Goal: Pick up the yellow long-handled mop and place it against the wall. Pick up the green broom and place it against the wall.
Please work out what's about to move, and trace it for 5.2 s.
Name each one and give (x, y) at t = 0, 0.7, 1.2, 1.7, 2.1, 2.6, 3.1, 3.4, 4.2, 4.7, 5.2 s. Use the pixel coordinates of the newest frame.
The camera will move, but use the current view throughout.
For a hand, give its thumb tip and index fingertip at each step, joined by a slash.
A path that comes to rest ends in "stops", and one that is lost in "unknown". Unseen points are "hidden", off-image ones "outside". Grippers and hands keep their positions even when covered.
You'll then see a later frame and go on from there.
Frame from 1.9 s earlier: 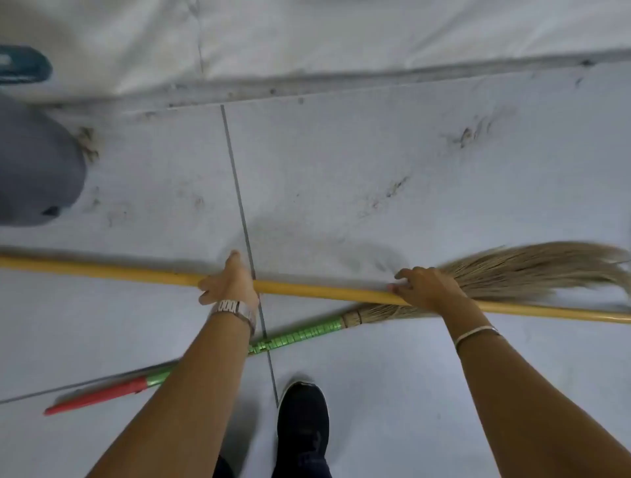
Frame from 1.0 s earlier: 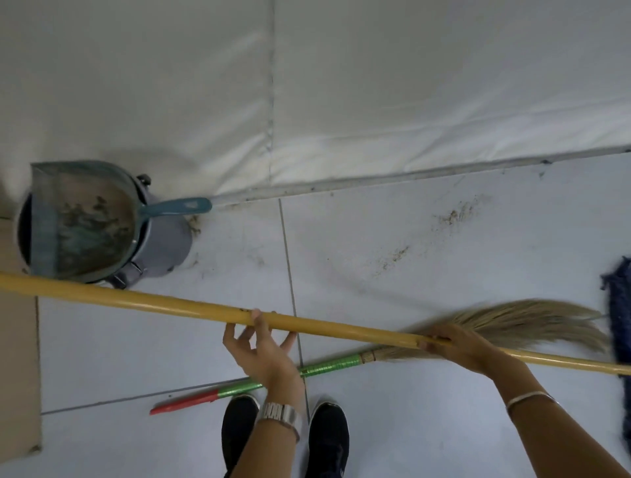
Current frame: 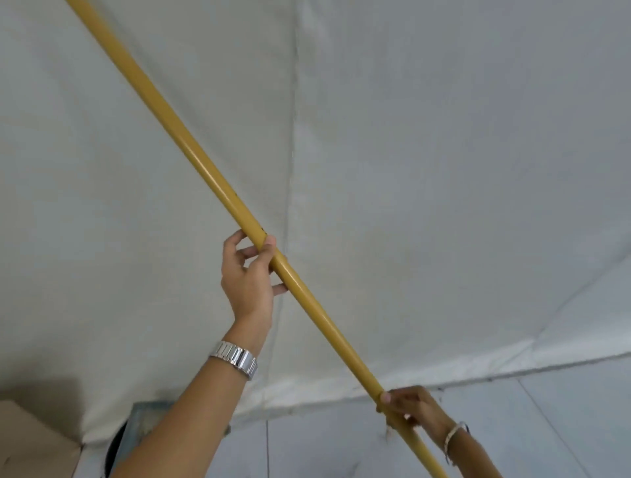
yellow long-handled mop with blue head: (350, 357) (160, 290) hidden hidden hidden outside outside outside outside stops
left hand: (273, 237)/(256, 227) outside unknown
right hand: (381, 402)/(378, 418) (218, 365)/(212, 380) outside outside outside outside outside outside outside outside outside

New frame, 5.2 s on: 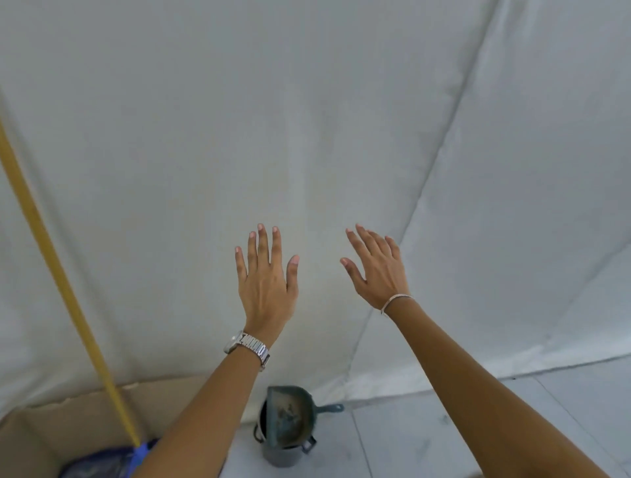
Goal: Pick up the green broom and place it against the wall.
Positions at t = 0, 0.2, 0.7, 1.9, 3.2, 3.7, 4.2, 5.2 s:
straw broom with green and red handle: hidden (467, 465) (467, 465) outside (401, 421) (434, 361) (551, 363) outside
left hand: (295, 255)/(272, 229) (348, 290)/(322, 268) (376, 357)/(354, 344) outside (349, 374)/(333, 364) (381, 295)/(372, 274) (387, 225)/(383, 185) outside
right hand: (344, 257)/(351, 231) (404, 291)/(406, 270) (434, 367)/(431, 352) outside (368, 410)/(369, 411) (378, 352)/(384, 353) (361, 312)/(361, 314) (15, 369)/(22, 367)

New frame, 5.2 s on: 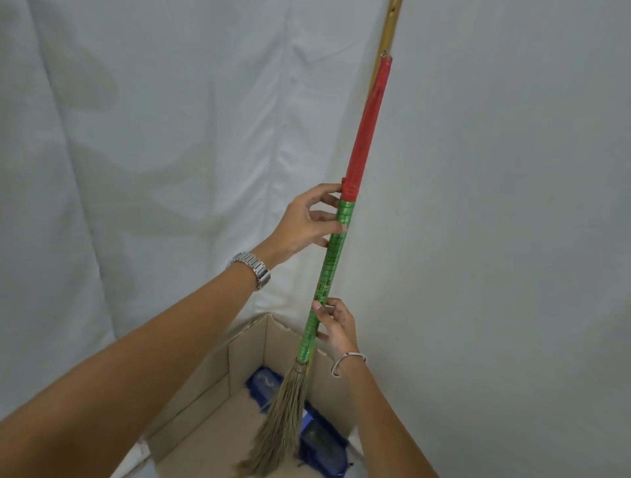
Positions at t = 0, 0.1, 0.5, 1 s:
straw broom with green and red handle: (301, 365) (286, 341) (255, 303) (258, 308)
left hand: (342, 229)/(346, 191) (322, 224)/(325, 191) (285, 230)/(288, 208) (274, 255)/(275, 239)
right hand: (311, 306)/(314, 307) (297, 294)/(300, 295) (270, 284)/(273, 286) (267, 296)/(268, 296)

